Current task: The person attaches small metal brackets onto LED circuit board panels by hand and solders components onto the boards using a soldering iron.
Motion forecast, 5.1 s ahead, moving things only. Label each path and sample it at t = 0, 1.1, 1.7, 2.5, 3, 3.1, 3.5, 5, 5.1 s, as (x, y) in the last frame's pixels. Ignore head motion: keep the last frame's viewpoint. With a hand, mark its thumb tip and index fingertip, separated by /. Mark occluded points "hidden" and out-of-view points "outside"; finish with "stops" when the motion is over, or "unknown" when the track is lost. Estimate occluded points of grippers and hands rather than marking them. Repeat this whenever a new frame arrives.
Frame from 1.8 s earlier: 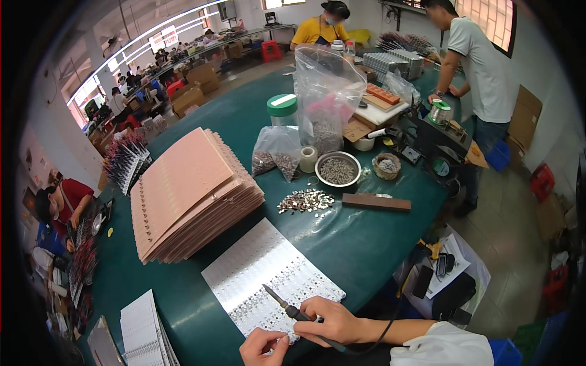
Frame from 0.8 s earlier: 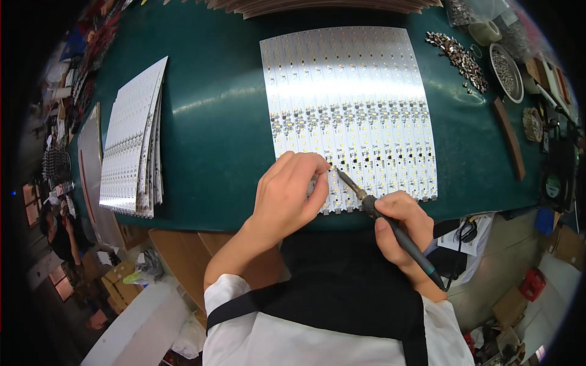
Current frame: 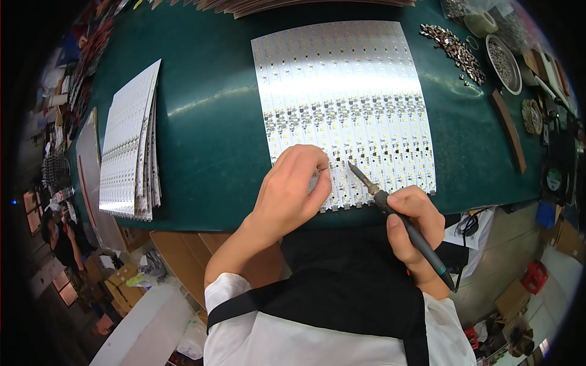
soldering iron with dark grey handle: (388, 207) (397, 208) (394, 206) (405, 204) (415, 204) (412, 203) (418, 202) (426, 199) (427, 199)
left hand: (323, 172)/(323, 165) (338, 170)/(340, 162) (345, 166)/(348, 163) (358, 166)/(359, 161) (354, 161)/(355, 153) (353, 163)/(354, 156) (352, 163)/(353, 155) (381, 162)/(380, 159) (382, 161)/(381, 158)
right hand: (388, 217)/(394, 201) (398, 216)/(402, 202) (394, 214)/(396, 202) (405, 212)/(408, 199) (416, 211)/(420, 198) (411, 210)/(414, 197) (417, 210)/(421, 196) (424, 208)/(429, 194) (425, 207)/(429, 194)

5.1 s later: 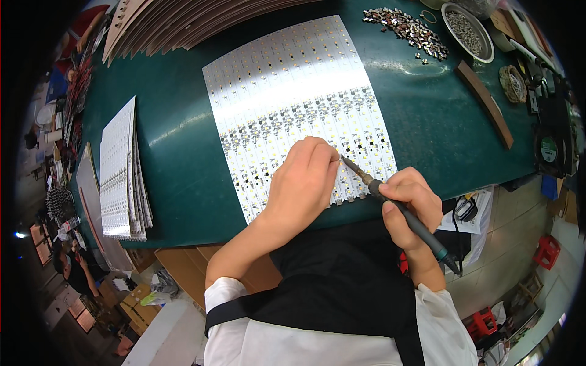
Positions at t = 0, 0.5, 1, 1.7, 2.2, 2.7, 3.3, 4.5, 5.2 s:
soldering iron with dark grey handle: (385, 195) (400, 195) (426, 187) (516, 150) (381, 196) (402, 194) (555, 222) (497, 201) (411, 190)
left hand: (334, 162)/(331, 159) (343, 160)/(339, 154) (342, 165)/(343, 159) (295, 172)/(289, 168) (349, 214)/(339, 209) (363, 221)/(354, 218) (312, 208)/(303, 193) (346, 174)/(346, 169) (352, 158)/(352, 151)
right hand: (386, 204)/(386, 190) (398, 200)/(400, 188) (427, 198)/(431, 180) (516, 131)/(522, 124) (357, 223)/(368, 216) (374, 216)/(386, 213) (548, 233)/(548, 217) (504, 215)/(505, 193) (414, 192)/(412, 179)

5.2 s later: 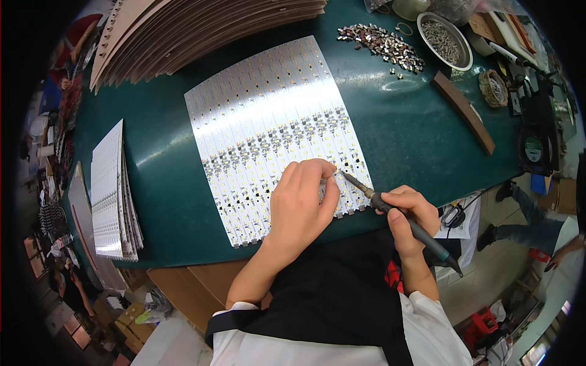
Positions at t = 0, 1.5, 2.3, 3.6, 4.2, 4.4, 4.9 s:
soldering iron with dark grey handle: (387, 207) (401, 199) hidden hidden hidden hidden hidden
left hand: (328, 179)/(328, 172) (342, 170)/(342, 168) (190, 230)/(185, 233) (187, 224)/(184, 225) (188, 224)/(182, 226) (192, 220)/(187, 222) (198, 225)/(193, 225)
right hand: (390, 208)/(387, 195) (402, 199)/(400, 185) (449, 6)/outside (368, 36)/(369, 32) (375, 38)/(377, 36) (376, 47)/(378, 45) (385, 56)/(388, 57)

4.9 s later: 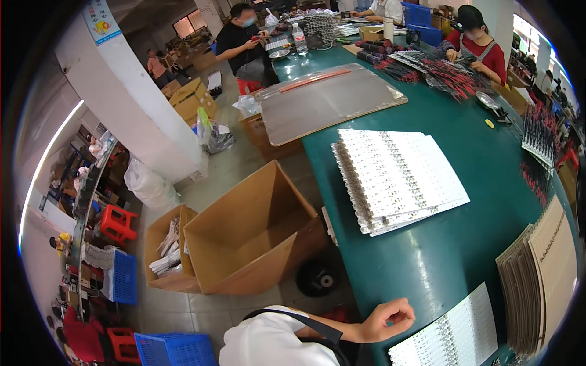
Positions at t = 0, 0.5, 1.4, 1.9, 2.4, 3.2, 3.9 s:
left hand: (409, 322)/(411, 319) (409, 323)/(410, 321) outside outside outside outside outside

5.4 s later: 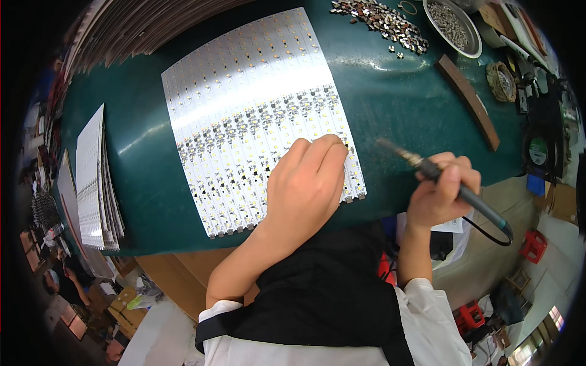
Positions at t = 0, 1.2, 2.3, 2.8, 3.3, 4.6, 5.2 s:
soldering iron with dark grey handle: (437, 174) (400, 175) hidden (497, 250) (466, 284) (488, 316) (468, 341)
white LED circuit board panel with tan back: (259, 119) (258, 124) (361, 236) (268, 180) (233, 202) (216, 236) (217, 237)
left hand: (333, 160)/(341, 153) (208, 220)/(199, 206) outside (171, 263)/(159, 264) (163, 263)/(139, 268) (169, 316)/(131, 322) (174, 321)/(148, 317)
right hand: (451, 166)/(448, 168) (359, 188)/(377, 183) outside (448, 282)/(510, 190) (428, 304)/(477, 236) (409, 332)/(474, 260) (355, 347)/(422, 314)

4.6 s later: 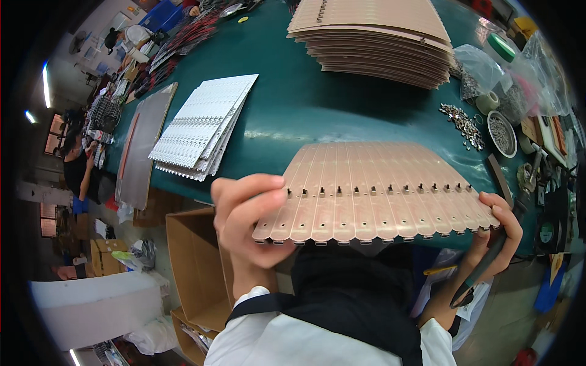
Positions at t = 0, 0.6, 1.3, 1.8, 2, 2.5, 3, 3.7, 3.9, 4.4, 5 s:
soldering iron with dark grey handle: (512, 222) (507, 224) (504, 230) (535, 233) (510, 234) (387, 226) (385, 225) (403, 222) (440, 228) (517, 196) (513, 192)
white LED circuit board panel with tan back: (374, 186) (386, 187) (394, 188) (310, 99) (380, 160) (383, 181) (383, 182) (384, 177) (372, 180) (191, 115) (199, 109)
left hand: (305, 219)/(280, 193) (302, 227)/(337, 185) (296, 221)/(336, 188) (236, 178)/(231, 160) (308, 189)/(312, 177) (338, 193)/(341, 191) (338, 194)/(342, 194) (335, 193)/(338, 192) (323, 197)/(328, 193) (161, 161)/(171, 151) (174, 147)/(173, 149)
right hand: (481, 227)/(499, 205) (459, 237)/(485, 215) (442, 241)/(476, 227) (526, 258)/(531, 220) (505, 284)/(515, 231) (387, 236)/(388, 221) (386, 234)/(386, 221) (409, 233)/(407, 215) (447, 243)/(446, 221) (519, 216)/(525, 194) (514, 207)/(518, 188)

